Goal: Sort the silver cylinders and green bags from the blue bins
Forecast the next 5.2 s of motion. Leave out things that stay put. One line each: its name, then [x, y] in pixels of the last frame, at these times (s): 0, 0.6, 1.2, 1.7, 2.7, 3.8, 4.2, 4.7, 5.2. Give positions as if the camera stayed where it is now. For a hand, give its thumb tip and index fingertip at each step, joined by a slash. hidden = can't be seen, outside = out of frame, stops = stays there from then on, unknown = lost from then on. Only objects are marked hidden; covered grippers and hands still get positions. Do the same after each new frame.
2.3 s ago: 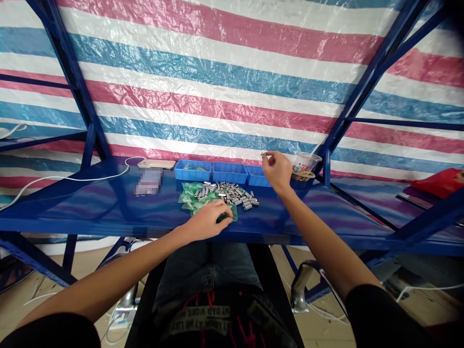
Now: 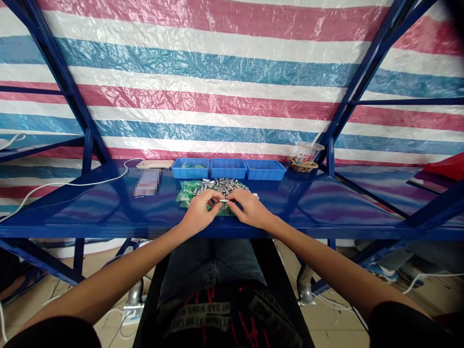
small silver cylinder: [224, 200] [223, 202] [226, 199] [230, 150] hidden hidden hidden hidden hidden
small silver cylinder: hidden hidden hidden hidden [225, 195] [225, 204] stops
right hand: [228, 204]/[227, 204] [229, 203]/[227, 204] [229, 203]/[228, 200] [231, 155]/[232, 154] [230, 196]/[225, 195] [229, 206]/[227, 208] [229, 207]/[228, 211] [229, 203]/[228, 206] [230, 203]/[227, 203]

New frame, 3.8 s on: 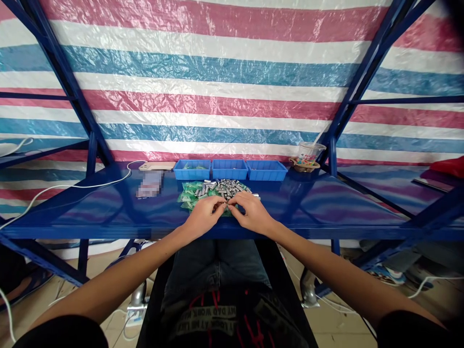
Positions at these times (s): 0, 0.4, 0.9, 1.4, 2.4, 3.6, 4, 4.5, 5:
left hand: [225, 204]/[229, 204] [226, 206]/[229, 205] [227, 205]/[229, 200] [225, 203]/[226, 200] [229, 214]/[229, 213] [226, 204]/[226, 201] [229, 208]/[228, 202] [226, 206]/[225, 205] [225, 205]/[228, 200]
right hand: [230, 206]/[229, 208] [231, 206]/[230, 211] [230, 202]/[230, 206] [231, 203]/[229, 202] [251, 185]/[248, 186] [232, 205]/[228, 203] [230, 203]/[229, 206] [230, 203]/[228, 204] [230, 203]/[228, 203]

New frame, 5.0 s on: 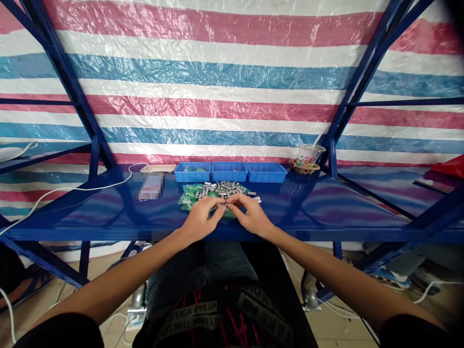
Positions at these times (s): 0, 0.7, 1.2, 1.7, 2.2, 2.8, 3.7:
small silver cylinder: [225, 203] [224, 208] [249, 149] hidden hidden hidden hidden
small silver cylinder: hidden hidden hidden hidden [226, 185] [226, 197] [229, 205]
left hand: [224, 208]/[227, 203] [223, 210]/[224, 209] [212, 205]/[212, 205] [210, 204]/[212, 206] [213, 200]/[213, 198] [224, 199]/[227, 196] [226, 256]/[227, 263]
right hand: [229, 206]/[227, 206] [226, 208]/[225, 211] [248, 154]/[245, 150] [223, 188]/[220, 189] [227, 186]/[225, 189] [229, 201]/[226, 198] [229, 206]/[226, 204]

